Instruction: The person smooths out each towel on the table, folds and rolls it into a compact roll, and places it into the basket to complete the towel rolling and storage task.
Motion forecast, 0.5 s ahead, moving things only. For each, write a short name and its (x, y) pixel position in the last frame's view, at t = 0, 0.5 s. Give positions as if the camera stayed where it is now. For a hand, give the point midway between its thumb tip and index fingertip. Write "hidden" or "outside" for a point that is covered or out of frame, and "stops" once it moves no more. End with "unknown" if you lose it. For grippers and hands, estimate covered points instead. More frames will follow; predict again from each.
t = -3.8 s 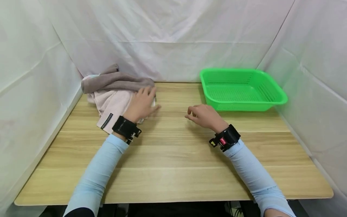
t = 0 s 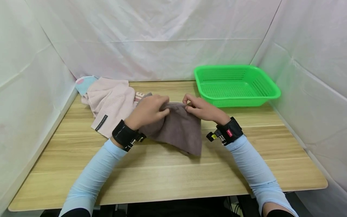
left hand: (166, 107) (159, 101)
right hand: (185, 108) (197, 126)

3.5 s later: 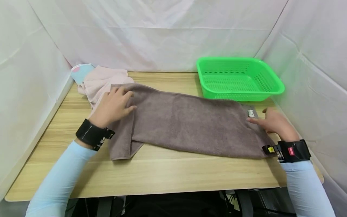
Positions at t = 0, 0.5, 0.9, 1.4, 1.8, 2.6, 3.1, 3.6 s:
gray-brown towel: (187, 124) (187, 123) (191, 124) (190, 124) (191, 125) (189, 137) stops
left hand: (130, 101) (108, 123) (101, 108) (102, 111) (104, 126) (99, 137) (112, 100) (118, 95)
right hand: (258, 116) (260, 125) (276, 111) (271, 121) (279, 126) (283, 143) (269, 114) (250, 108)

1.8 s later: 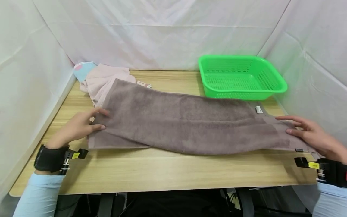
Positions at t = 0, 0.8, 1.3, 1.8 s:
gray-brown towel: (192, 124) (190, 135) stops
left hand: (105, 123) (101, 135) (114, 98) (120, 93)
right hand: (281, 125) (285, 142) (271, 113) (252, 107)

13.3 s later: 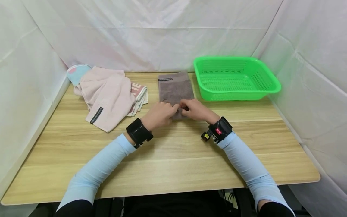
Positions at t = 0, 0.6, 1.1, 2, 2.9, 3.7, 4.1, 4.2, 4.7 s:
gray-brown towel: (176, 95) (175, 96) (177, 98) (175, 98) (175, 101) (176, 103) (176, 105) (176, 106) (175, 109)

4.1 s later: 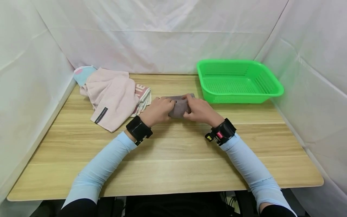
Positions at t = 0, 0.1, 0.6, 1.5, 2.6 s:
gray-brown towel: (179, 107) (179, 107) (178, 111) (177, 113) (187, 112)
left hand: (170, 112) (170, 113) (174, 111) (173, 115) (178, 97)
right hand: (183, 107) (183, 108) (183, 112) (181, 115) unknown

